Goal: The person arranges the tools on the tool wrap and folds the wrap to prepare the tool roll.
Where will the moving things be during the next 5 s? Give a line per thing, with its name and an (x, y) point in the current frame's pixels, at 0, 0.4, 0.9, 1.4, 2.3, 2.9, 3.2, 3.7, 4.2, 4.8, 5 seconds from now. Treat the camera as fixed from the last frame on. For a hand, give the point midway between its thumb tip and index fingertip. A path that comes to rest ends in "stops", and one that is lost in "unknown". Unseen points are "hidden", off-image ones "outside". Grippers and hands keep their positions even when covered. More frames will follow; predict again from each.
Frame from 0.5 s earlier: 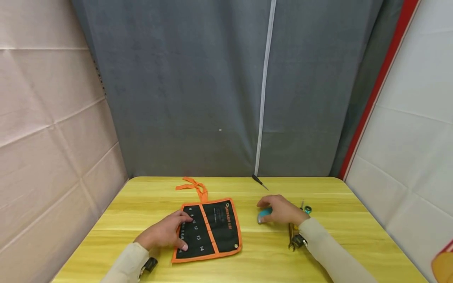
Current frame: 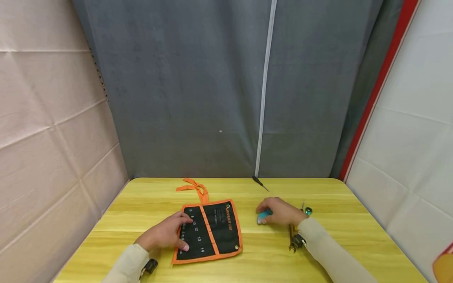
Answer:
teal utility knife: (266, 214) (263, 214) (260, 211) (270, 215) (262, 215) (250, 207) (248, 202) (246, 201) (245, 201) (242, 205) (240, 210)
right hand: (259, 218) (258, 221) (255, 215) (252, 208) (252, 201) (253, 199) (254, 199) (255, 200) (253, 201) (250, 210) (249, 214)

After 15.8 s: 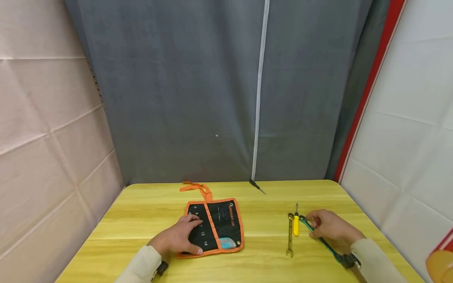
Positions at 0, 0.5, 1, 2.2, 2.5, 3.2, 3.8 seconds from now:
teal combination wrench: (320, 239) (321, 238) (320, 234) (288, 220) (283, 220) (271, 221) hidden
yellow screwdriver: (296, 224) (293, 226) (296, 229) (303, 231) stops
right hand: (309, 230) (314, 235) (306, 227) (280, 221) (277, 222) (265, 223) unknown

